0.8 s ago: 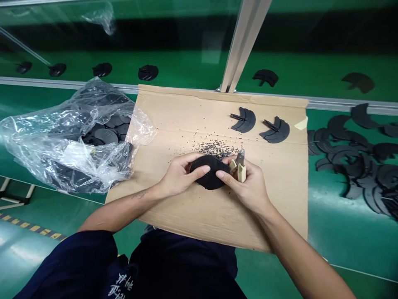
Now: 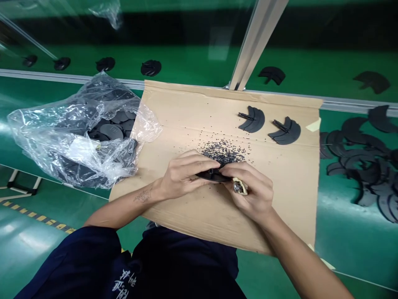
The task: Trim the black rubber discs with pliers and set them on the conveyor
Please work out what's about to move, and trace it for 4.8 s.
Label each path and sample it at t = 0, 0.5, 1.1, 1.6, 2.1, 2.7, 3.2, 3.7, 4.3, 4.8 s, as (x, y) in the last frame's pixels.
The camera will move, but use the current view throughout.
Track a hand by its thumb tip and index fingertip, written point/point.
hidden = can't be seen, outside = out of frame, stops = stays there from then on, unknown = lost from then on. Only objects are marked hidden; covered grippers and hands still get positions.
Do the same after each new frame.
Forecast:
black rubber disc: (213, 175) (213, 177) (214, 176) (207, 184) (209, 182) (209, 174) (209, 176) (208, 173) (210, 168) (215, 170)
cream-handled cutting pliers: (239, 187) (238, 188) (239, 187) (239, 184) (241, 187) (232, 176) (232, 177) (232, 176) (235, 171) (232, 192)
left hand: (218, 179)/(225, 165) (216, 182)/(224, 169) (218, 181)/(224, 168) (213, 180)/(217, 179) (212, 180)/(222, 178) (214, 179)/(220, 168) (214, 179)/(222, 170) (215, 181)/(220, 169) (210, 171)/(217, 163) (200, 165)/(216, 162)
right hand: (224, 178)/(221, 175) (223, 180)/(219, 177) (221, 179)/(218, 178) (218, 181)/(218, 178) (222, 179)/(220, 179) (226, 170)/(223, 165) (229, 167)/(226, 161) (227, 167)/(224, 166) (229, 169)/(222, 161) (222, 180)/(218, 180)

